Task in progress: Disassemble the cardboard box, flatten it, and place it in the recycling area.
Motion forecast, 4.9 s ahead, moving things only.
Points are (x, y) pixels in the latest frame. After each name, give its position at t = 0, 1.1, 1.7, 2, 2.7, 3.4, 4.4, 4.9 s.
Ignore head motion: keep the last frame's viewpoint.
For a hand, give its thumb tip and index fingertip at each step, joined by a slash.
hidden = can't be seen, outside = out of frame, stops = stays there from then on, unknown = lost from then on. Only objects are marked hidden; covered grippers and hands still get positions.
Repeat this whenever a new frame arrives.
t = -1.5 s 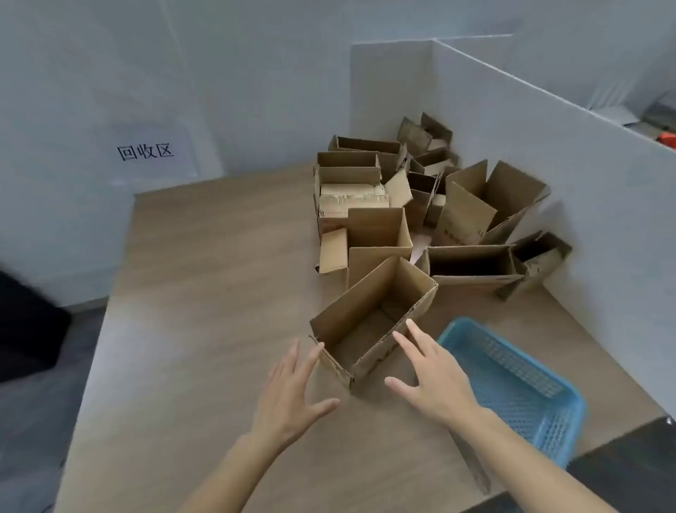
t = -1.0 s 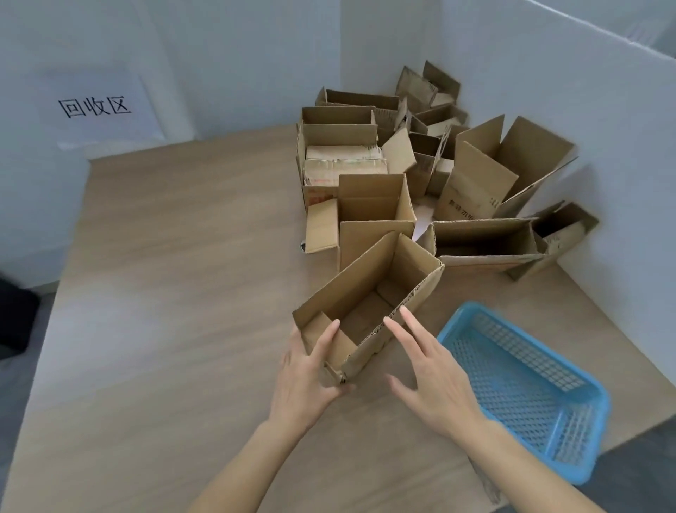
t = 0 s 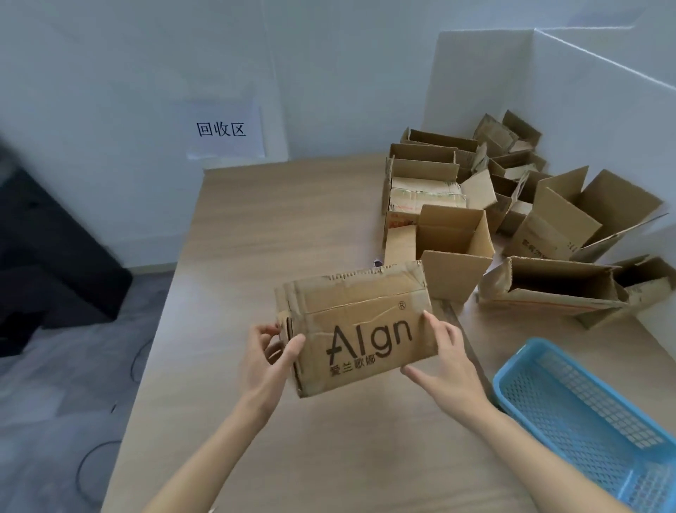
Algn-printed brown cardboard box: (357, 329) (367, 361) (368, 354) (374, 355) (378, 369) (374, 368) (377, 368) (384, 368)
small piece of clear tape: hidden hidden (424, 363) (428, 366) (451, 340) (450, 337) (511, 352) (523, 394)
left hand: (307, 340)/(283, 333) (330, 360)/(290, 323) (399, 380)/(394, 326) (403, 378)/(396, 323) (403, 402)/(405, 344) (399, 408)/(406, 350) (405, 404)/(406, 347) (410, 402)/(409, 345)
right hand: (401, 367)/(427, 310) (401, 375)/(427, 336) (420, 381)/(426, 359) (432, 380)/(432, 379) (466, 334)/(461, 330) (458, 324)/(458, 330) (508, 353)/(508, 344) (532, 402)/(520, 396)

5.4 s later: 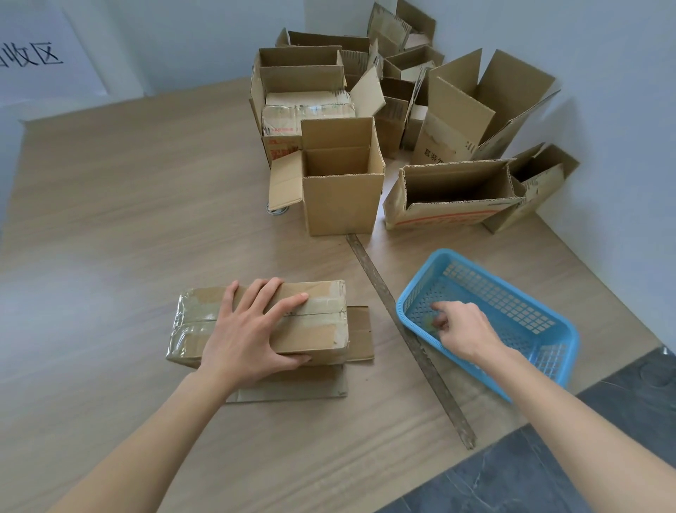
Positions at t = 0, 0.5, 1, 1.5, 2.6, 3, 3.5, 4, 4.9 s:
right hand: (451, 329)/(433, 305) (368, 314)/(362, 284) (348, 328)/(346, 296) (347, 323)/(339, 295) (345, 301)/(344, 295) (342, 304)/(344, 296) (345, 304)/(347, 299) (347, 304)/(346, 296) (350, 310)/(347, 296)

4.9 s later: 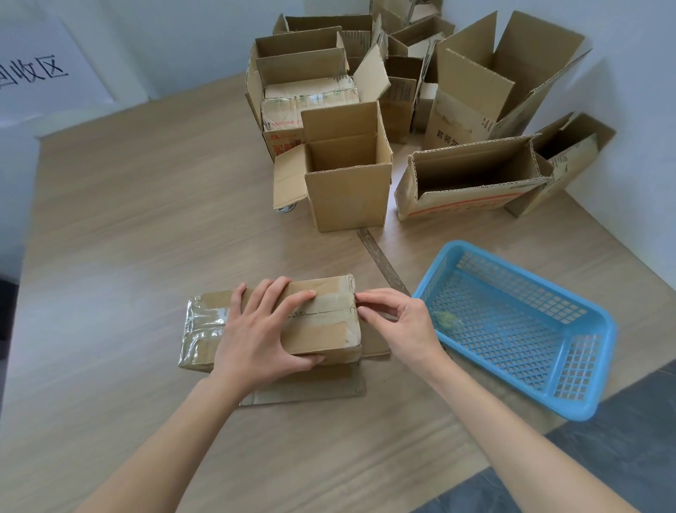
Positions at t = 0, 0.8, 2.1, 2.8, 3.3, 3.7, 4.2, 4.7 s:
right hand: (362, 312)/(358, 296) (358, 331)/(357, 291) (371, 307)/(367, 313) (396, 299)/(394, 301) (362, 325)/(360, 305) (364, 322)/(361, 312) (413, 272)/(409, 258) (373, 314)/(369, 313)

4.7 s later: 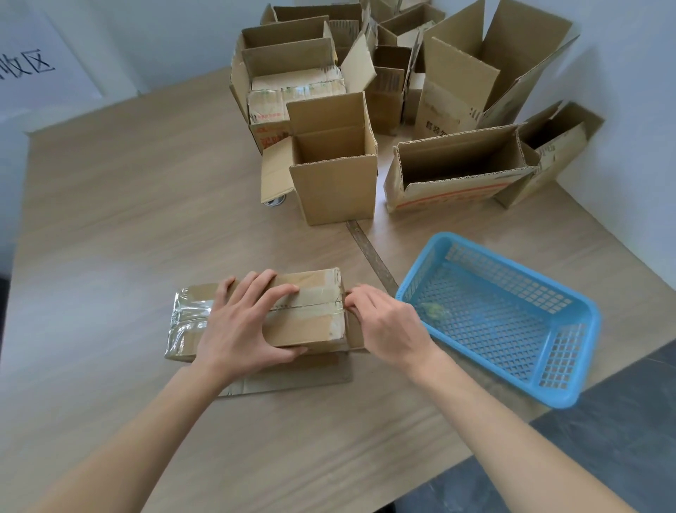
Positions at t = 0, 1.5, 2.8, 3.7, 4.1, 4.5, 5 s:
Algn-printed brown cardboard box: (259, 325) (252, 342) (237, 391) (257, 411) (261, 413) (258, 406) (249, 358)
long strip of clear tape: (259, 307) (293, 333) (237, 365) (270, 320) (289, 310) (294, 308) (335, 297)
left hand: (305, 352)/(292, 288) (280, 380)/(291, 296) (270, 409)/(182, 334) (283, 441)/(243, 320) (292, 419)/(262, 307) (318, 390)/(274, 318) (281, 387)/(278, 297)
right hand: (358, 305)/(354, 305) (328, 340)/(329, 338) (271, 356)/(274, 365) (297, 322)/(275, 322) (299, 336)/(286, 321) (297, 333)/(304, 322) (355, 275)/(361, 280)

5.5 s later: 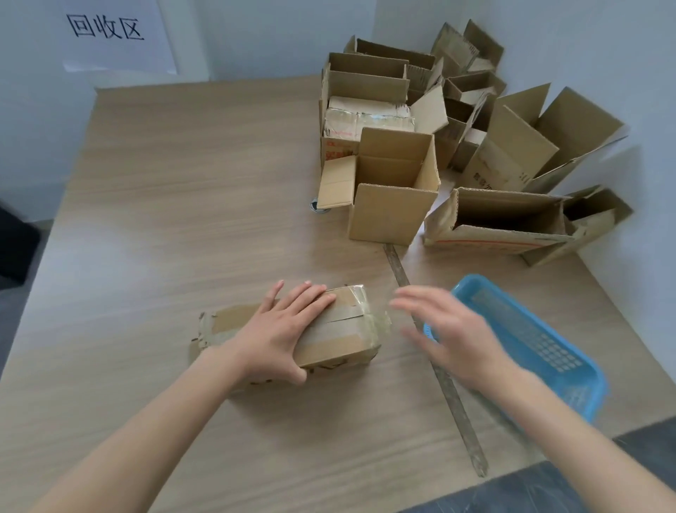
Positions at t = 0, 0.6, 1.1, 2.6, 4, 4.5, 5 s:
long strip of clear tape: (374, 319) (367, 316) (369, 324) (373, 308) (361, 291) (379, 323) (380, 327)
left hand: (306, 373)/(332, 290) (338, 368)/(335, 295) stops
right hand: (404, 330)/(393, 300) (377, 336)/(378, 345) (385, 335)/(382, 347) (353, 319)/(380, 284) (371, 278)/(372, 286) (395, 321)/(390, 327) (379, 331)/(383, 328)

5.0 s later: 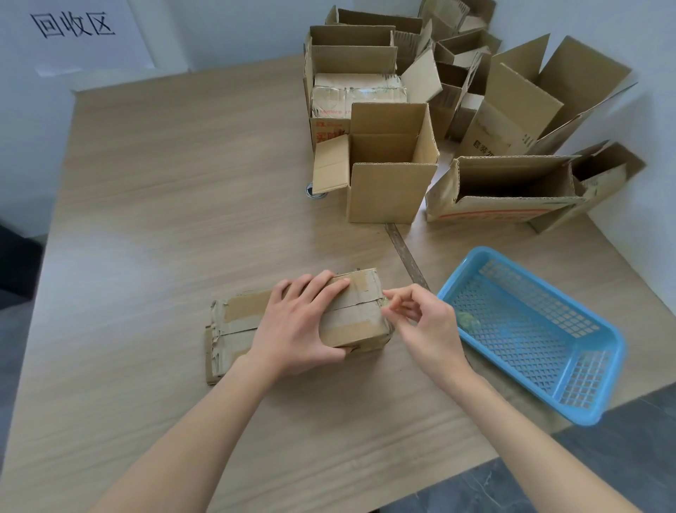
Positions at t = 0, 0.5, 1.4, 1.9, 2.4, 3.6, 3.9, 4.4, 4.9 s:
Algn-printed brown cardboard box: (299, 322) (300, 325) (298, 315) (300, 312) (301, 311) (291, 323) (295, 326) (298, 300) (293, 327)
long strip of clear tape: (388, 311) (397, 339) (472, 338) (483, 322) (490, 317) stops
left hand: (347, 353)/(344, 280) (348, 358)/(348, 284) (348, 342)/(340, 271) (349, 341)/(340, 272) (350, 341)/(341, 272) (270, 297)/(269, 286) (292, 342)/(258, 286) (195, 318)/(176, 265) (271, 365)/(253, 328)
right hand: (387, 314)/(391, 311) (418, 333)/(410, 334) (474, 320)/(470, 304) (492, 314)/(483, 315) (491, 331)/(480, 300) (359, 327)/(353, 305) (351, 318)/(371, 321) (391, 252)/(387, 218) (378, 309)/(381, 272)

